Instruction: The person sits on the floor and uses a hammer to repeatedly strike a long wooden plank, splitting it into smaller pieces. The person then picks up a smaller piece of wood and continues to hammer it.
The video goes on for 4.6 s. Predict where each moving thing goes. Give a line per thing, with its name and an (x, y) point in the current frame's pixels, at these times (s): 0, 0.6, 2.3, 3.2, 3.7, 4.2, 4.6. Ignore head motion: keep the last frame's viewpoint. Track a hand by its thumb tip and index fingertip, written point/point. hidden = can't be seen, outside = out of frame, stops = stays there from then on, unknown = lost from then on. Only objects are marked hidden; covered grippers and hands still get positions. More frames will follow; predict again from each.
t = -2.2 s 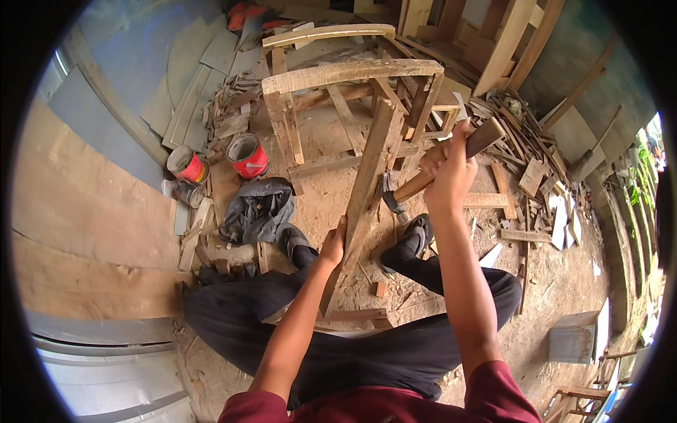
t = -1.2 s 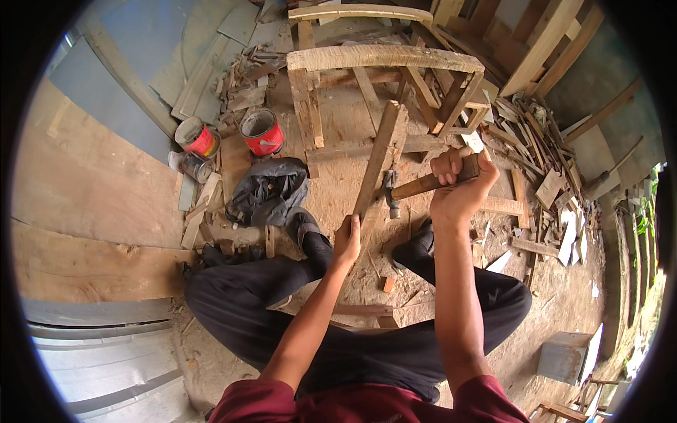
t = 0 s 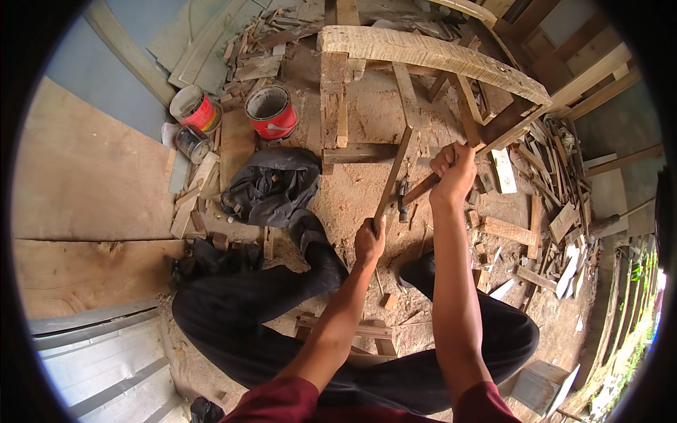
claw hammer with wooden handle: (425, 186) (425, 196) (429, 190) (426, 211) (417, 207) (429, 218) (428, 220)
left hand: (383, 216)/(377, 226) (372, 218)/(374, 224) (425, 173)/(435, 189) (425, 192)/(441, 193) (373, 205)/(374, 210) (379, 214)/(386, 222) (377, 213)/(383, 222)
right hand: (461, 143)/(452, 158) (465, 177)/(455, 194) (453, 169)/(443, 197) (457, 198)/(449, 216) (410, 214)/(434, 231) (441, 234)/(463, 250) (431, 241)/(449, 255)

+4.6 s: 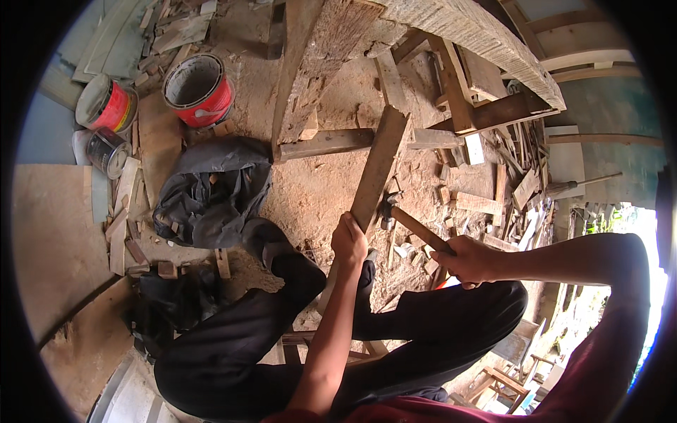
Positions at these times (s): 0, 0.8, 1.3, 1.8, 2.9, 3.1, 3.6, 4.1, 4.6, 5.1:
claw hammer with wooden handle: (421, 232) (393, 263) (392, 286) (378, 335) (369, 346) (375, 331) (380, 322) (400, 274) (386, 227) (376, 224)
long wooden plank: (367, 201) (349, 196) (357, 216) stops
left hand: (349, 212)/(354, 217) (334, 213)/(330, 202) (397, 272)/(395, 266) (337, 310)/(320, 303) (330, 315)/(318, 310) (337, 303)/(335, 300) (354, 291)/(347, 292) (323, 270)/(318, 270) stops
right hand: (428, 258)/(446, 271) (390, 297)/(395, 300) (386, 315)/(394, 315) (373, 351)/(372, 350) (366, 353)/(362, 355) (374, 337)/(367, 347) (380, 332)/(369, 339) (396, 285)/(393, 298) (379, 243)/(381, 248) (368, 244)/(370, 248)

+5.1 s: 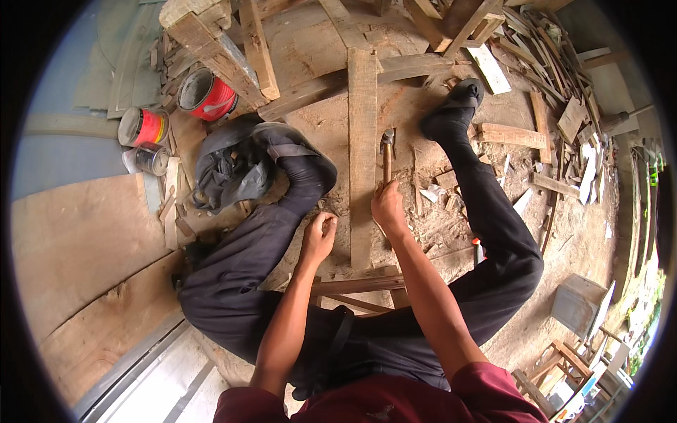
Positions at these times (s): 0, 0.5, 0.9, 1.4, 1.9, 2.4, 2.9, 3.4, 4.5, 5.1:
claw hammer with wooden handle: (387, 165) (392, 169) (394, 164) (417, 166) (403, 244) (418, 235) (434, 227) (419, 226) (413, 230) (410, 232)
long wooden plank: (363, 157) (363, 157) (363, 157) (363, 157) (363, 157) (363, 157) (368, 164) (375, 167) stops
left hand: (335, 219)/(334, 219) (334, 219)/(333, 220) (335, 220)/(335, 220) (338, 213)/(339, 213) (324, 219)/(328, 217) (336, 210)/(325, 206) (372, 231)/(357, 215) (332, 222)/(331, 223) (325, 211)/(319, 207) (332, 210)/(330, 208)
right hand: (382, 186)/(387, 190) (387, 187)/(391, 193) (387, 179)/(394, 183) (413, 175)/(411, 189) (420, 259)/(421, 283) (409, 232)/(419, 245) (424, 226)/(427, 237) (412, 231)/(415, 239) (405, 234)/(412, 245) (404, 234)/(410, 246)

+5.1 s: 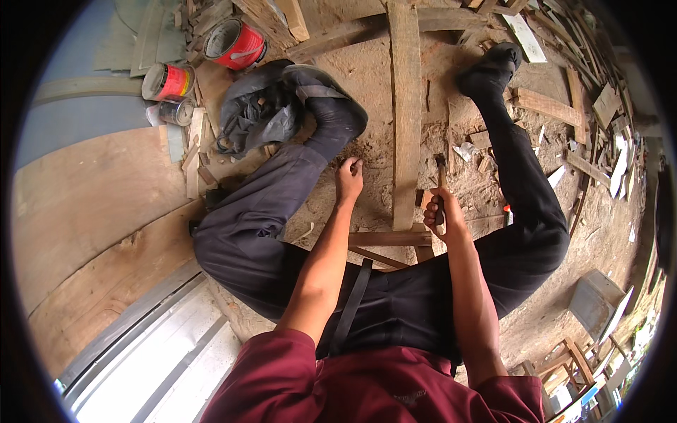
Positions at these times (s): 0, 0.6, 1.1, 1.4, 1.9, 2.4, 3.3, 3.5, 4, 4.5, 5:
claw hammer with wooden handle: (441, 186) (440, 185) (444, 186) (442, 184) (441, 185) (438, 185) (439, 184) (438, 184) (444, 185) (445, 177) (441, 170)
long wooden plank: (407, 116) (407, 116) (407, 116) (407, 116) (407, 116) (407, 116) (407, 116) (407, 116) (401, 119) (305, 102) (284, 169)
small metal nails: hidden hidden hidden (371, 166) (350, 136) (294, 135) hidden hidden hidden hidden hidden
left hand: (360, 160)/(358, 159) (358, 169)/(357, 162) (360, 169)/(361, 164) (368, 166)/(365, 167) (345, 142)/(351, 146) (283, 152)/(290, 146) (310, 144)/(318, 139) (368, 140)/(364, 135) (410, 120)/(386, 114) (271, 108)/(300, 86) (236, 148)/(249, 142)
right hand: (434, 188)/(440, 200) (433, 189)/(438, 199) (434, 190)/(439, 200) (432, 190)/(435, 198) (430, 189)/(431, 195) (429, 192)/(429, 198) (431, 190)/(432, 197) (431, 190)/(432, 196) (432, 191)/(433, 199) (431, 184)/(426, 191) (429, 177)/(420, 179)

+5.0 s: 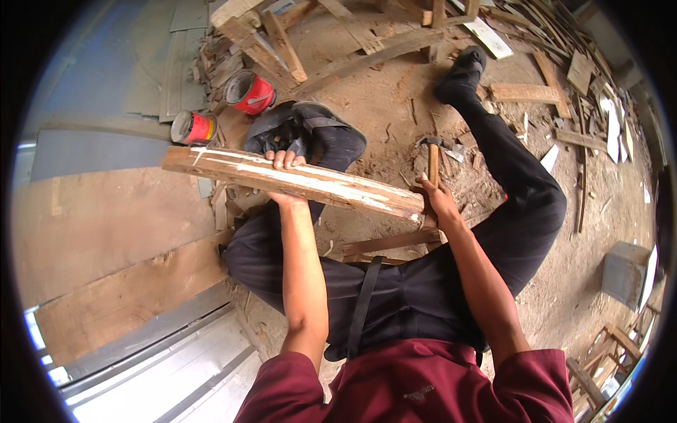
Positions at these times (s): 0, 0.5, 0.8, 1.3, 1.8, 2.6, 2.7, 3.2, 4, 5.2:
claw hammer with wooden handle: (434, 169) (439, 164) (465, 152) (456, 158) (454, 160) (454, 162) (453, 162) (445, 178) (453, 161) (395, 182)
long wooden plank: (298, 181) (298, 166) (306, 180) (303, 190) (300, 193) (298, 195) (298, 192) (317, 162) (306, 169) (289, 185)
left hand: (259, 164)/(269, 158) (265, 160)/(281, 141) (270, 173)/(281, 162) (272, 181)/(284, 174) (272, 181)/(287, 179) (264, 185)/(289, 182) (264, 186)/(289, 176) (300, 162)/(301, 152) (268, 181)/(294, 156) (265, 191)/(301, 178)
right hand: (423, 176)/(418, 182) (423, 180)/(424, 178) (442, 165)/(440, 164) (439, 165)/(435, 170) (438, 168)/(435, 175) (438, 170)/(436, 176) (438, 170)/(436, 177) (433, 184)/(430, 191) (438, 173)/(439, 180) (386, 227)/(398, 202)

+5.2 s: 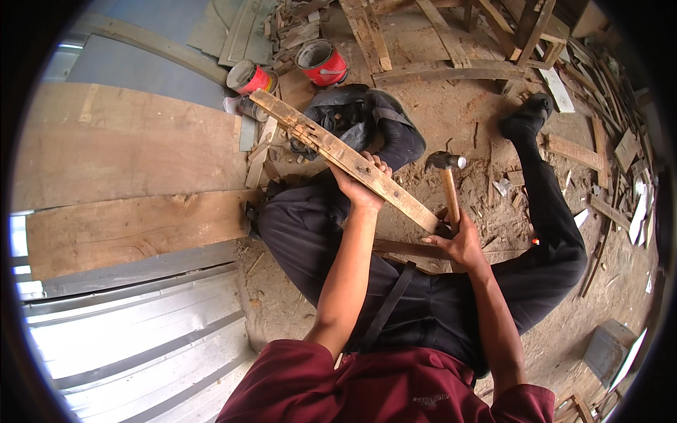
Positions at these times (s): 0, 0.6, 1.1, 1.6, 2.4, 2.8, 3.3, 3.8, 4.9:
claw hammer with wooden handle: (451, 195) (457, 191) (449, 197) (454, 193) (450, 171) (457, 167) (462, 182) (445, 180) (472, 211)
long wooden plank: (352, 164) (387, 158) (385, 168) (385, 170) (419, 137) (431, 135) (399, 148) (396, 152) (423, 165)
left hand: (324, 162)/(366, 161) (359, 141)/(373, 134) (384, 145)/(378, 146) (381, 146)/(377, 145) (428, 129)/(409, 131) (444, 121)/(417, 123) (379, 127)/(394, 132) (378, 129)/(387, 134) (438, 168)/(419, 165)
right hand: (430, 234)/(446, 215) (440, 219)/(448, 215) (430, 231)/(443, 217) (433, 225)/(447, 216) (443, 193)/(441, 188) (444, 185)/(439, 184) (435, 205)/(445, 205) (429, 212)/(440, 206) (463, 215)/(464, 227)

